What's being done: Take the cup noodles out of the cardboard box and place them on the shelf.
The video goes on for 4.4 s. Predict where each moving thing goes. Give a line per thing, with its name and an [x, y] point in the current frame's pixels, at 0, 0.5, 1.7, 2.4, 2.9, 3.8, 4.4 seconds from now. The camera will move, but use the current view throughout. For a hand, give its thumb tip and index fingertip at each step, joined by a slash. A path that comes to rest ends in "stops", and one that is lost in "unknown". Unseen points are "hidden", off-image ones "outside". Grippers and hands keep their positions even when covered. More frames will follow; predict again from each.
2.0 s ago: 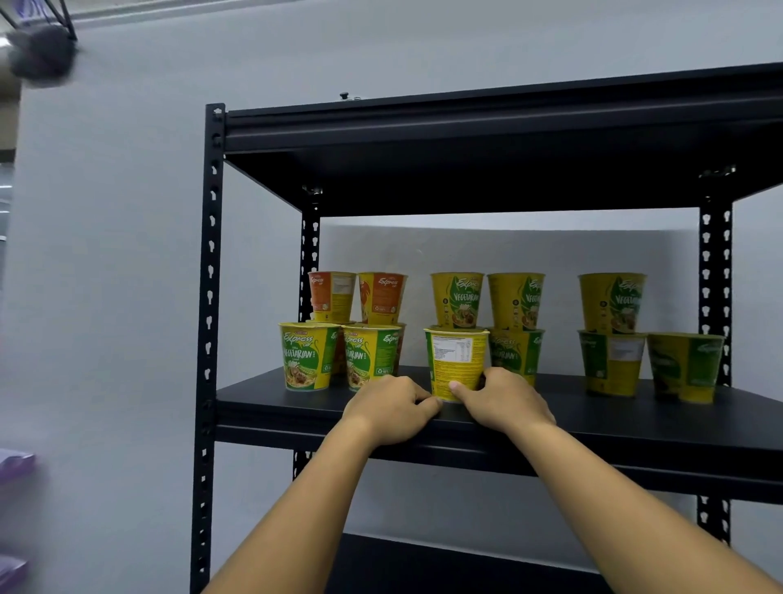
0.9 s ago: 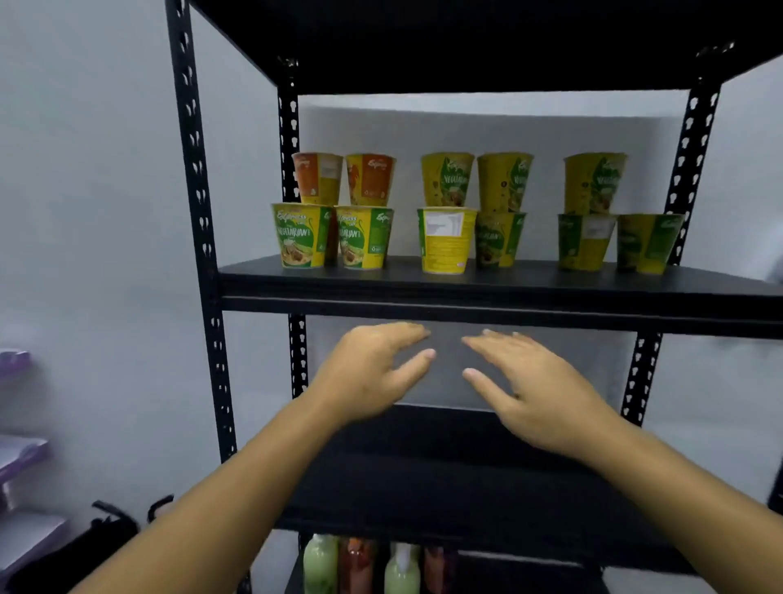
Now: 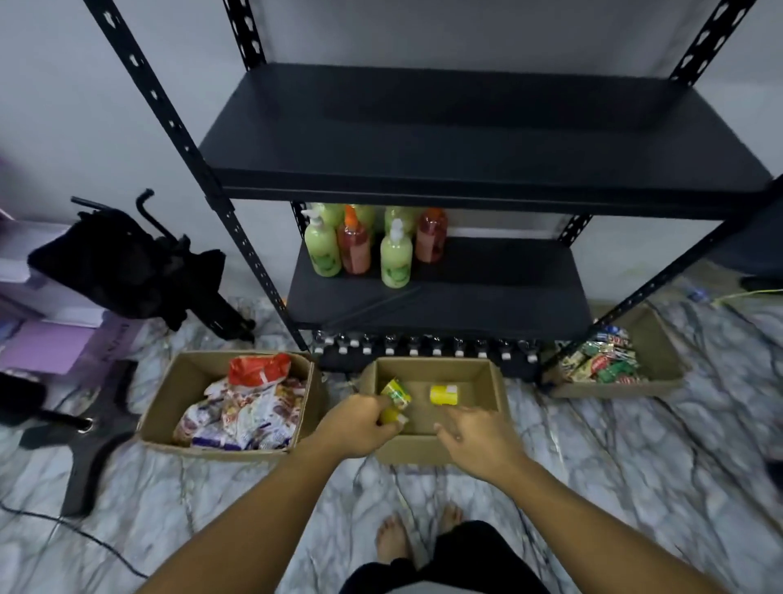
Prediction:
yellow and green noodle cup: [396, 393] [396, 393] [406, 400] [421, 397] [427, 404] [436, 383] [471, 216]
yellow noodle cup with white label: [444, 394] [444, 394] [444, 397] [443, 409] [450, 413] [473, 388] [585, 226]
left hand: [400, 423]/[386, 415] [405, 434]/[390, 418] [408, 390]/[397, 387] [418, 420]/[418, 393] [429, 421]/[426, 389] [448, 408]/[438, 363] [496, 254]/[468, 138]
right hand: [436, 424]/[439, 413] [447, 429]/[458, 408] [447, 386]/[451, 394] [446, 431]/[440, 397] [445, 432]/[449, 398] [463, 419]/[469, 370] [544, 259]/[639, 168]

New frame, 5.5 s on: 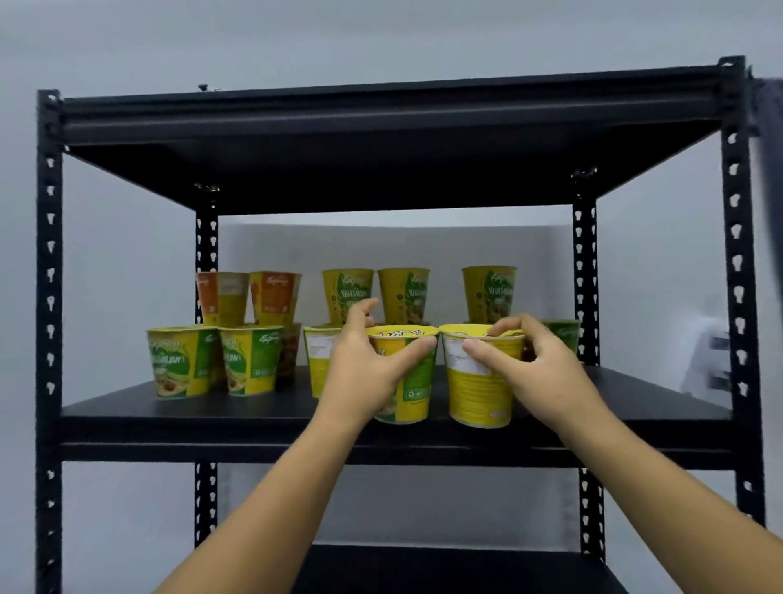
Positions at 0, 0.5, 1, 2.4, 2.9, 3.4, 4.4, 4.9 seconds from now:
yellow and green noodle cup: [404, 374] [414, 367] [411, 360] [405, 357] stops
yellow noodle cup with white label: [481, 375] [505, 369] [512, 367] [514, 362] [510, 361] stops
left hand: [433, 338]/[380, 293] [436, 376]/[392, 338] [427, 365]/[396, 363] [497, 395]/[486, 405] [494, 394]/[483, 405] [494, 395]/[483, 407] [492, 394]/[479, 418] [452, 427]/[446, 403]
right hand: [468, 342]/[489, 338] [490, 370]/[518, 315] [503, 371]/[527, 317] [506, 378]/[516, 354] [509, 374]/[517, 353] [507, 371]/[517, 352] [504, 385]/[502, 379] [483, 425]/[476, 411]

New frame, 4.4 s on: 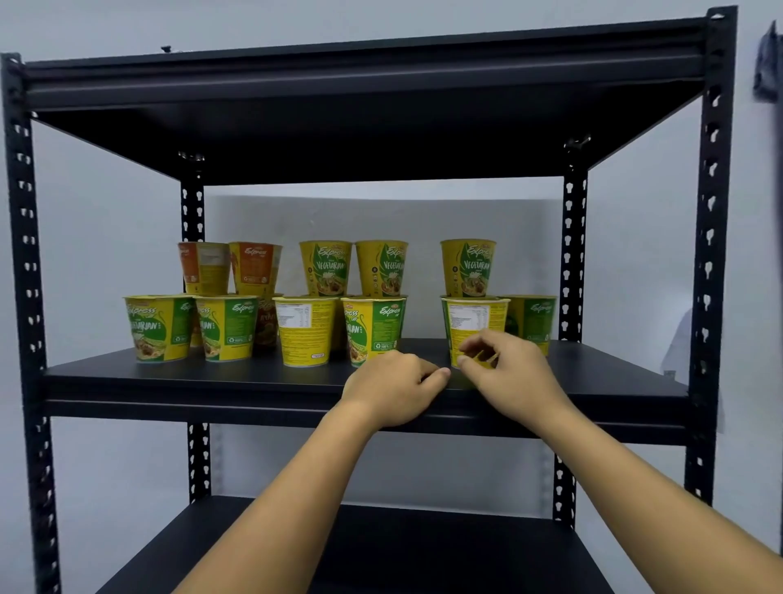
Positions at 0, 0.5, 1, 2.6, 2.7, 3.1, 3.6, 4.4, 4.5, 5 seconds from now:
left hand: [447, 367]/[437, 390] [400, 396]/[401, 374] outside unknown
right hand: [460, 358]/[460, 352] [430, 395]/[431, 382] outside/[340, 584] outside outside outside outside outside outside outside

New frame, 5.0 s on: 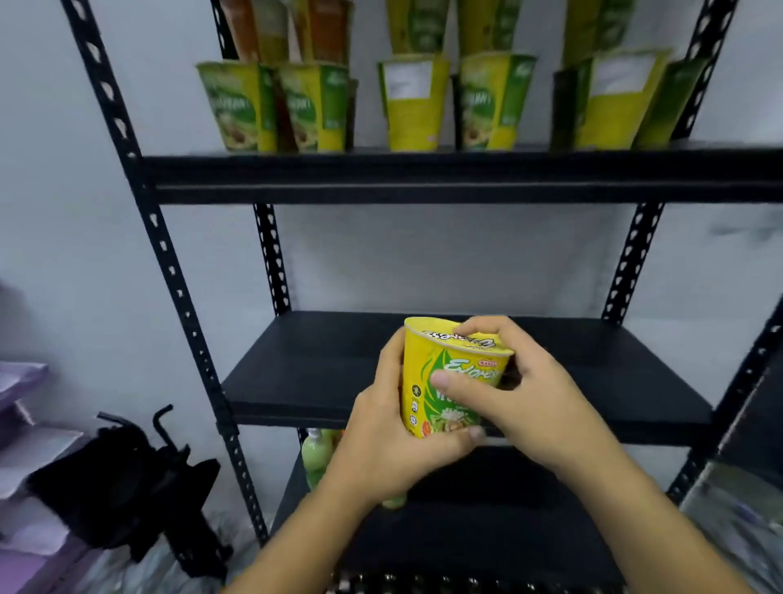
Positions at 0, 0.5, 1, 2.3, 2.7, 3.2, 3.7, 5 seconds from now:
yellow noodle cup with white label: [618, 99] [618, 99] [618, 99] [618, 99] [626, 99] [627, 98] [650, 85] hidden
yellow and green noodle cup: [450, 377] [572, 187] outside [763, 81] [752, 82] [737, 84] [755, 74] hidden
left hand: [475, 431]/[426, 328] [588, 266]/[547, 159] outside [669, 64]/[637, 61] [658, 99]/[608, 68] [647, 100]/[605, 75] [651, 120]/[600, 149] outside/[430, 590]
right hand: [440, 382]/[456, 336] [547, 191]/[570, 144] outside [738, 72]/outside [715, 96]/[754, 55] [702, 93]/[716, 82] [709, 123]/[699, 143] outside

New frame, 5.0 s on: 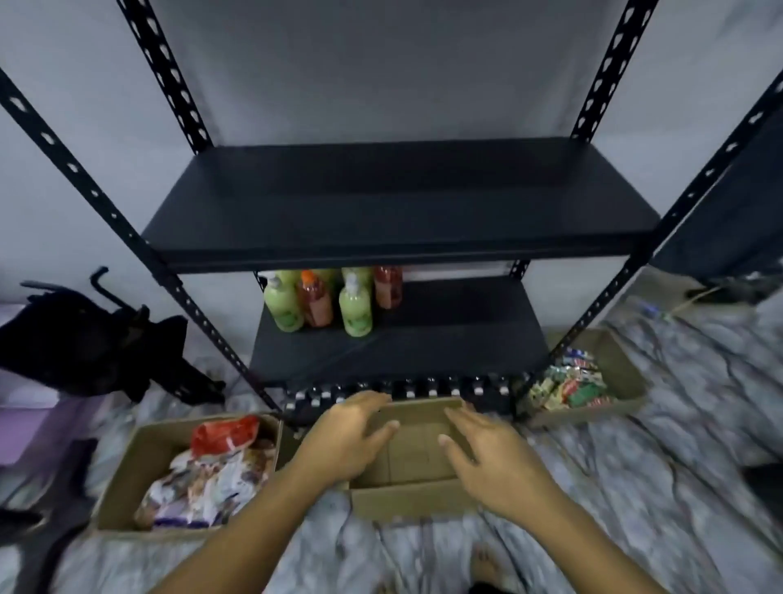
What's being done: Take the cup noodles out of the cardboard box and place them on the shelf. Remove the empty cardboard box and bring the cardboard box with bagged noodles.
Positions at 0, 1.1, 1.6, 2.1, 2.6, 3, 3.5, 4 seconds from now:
plain open cardboard box: [414, 458] [411, 443] [411, 451] [411, 459] [424, 482] [432, 502] [497, 545] outside
left hand: [396, 419]/[388, 390] [365, 466]/[354, 451] unknown
right hand: [443, 433]/[446, 403] [463, 458]/[471, 437] unknown

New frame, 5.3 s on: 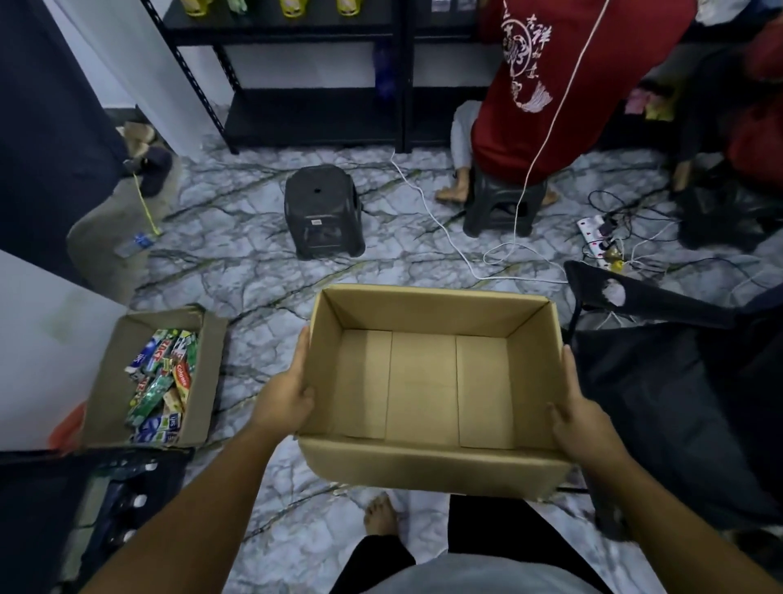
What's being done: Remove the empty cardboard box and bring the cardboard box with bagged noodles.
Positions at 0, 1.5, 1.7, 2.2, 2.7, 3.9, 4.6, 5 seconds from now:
plain open cardboard box: [433, 389] [219, 315] [203, 329] [244, 372] [231, 377] [212, 374] stops
left hand: [306, 390]/[300, 325] [191, 443]/[109, 443] [192, 454]/[116, 465] [249, 445]/[210, 456] [236, 446]/[201, 455] [239, 406]/[228, 420] [222, 431]/[208, 454] [206, 501]/[200, 534]
right hand: [552, 408]/[574, 344] [269, 237]/[219, 206] [247, 251]/[198, 228] [270, 307]/[244, 302] [256, 320]/[231, 315] [235, 350]/[235, 347] [203, 391]/[206, 397] [175, 456]/[160, 473]

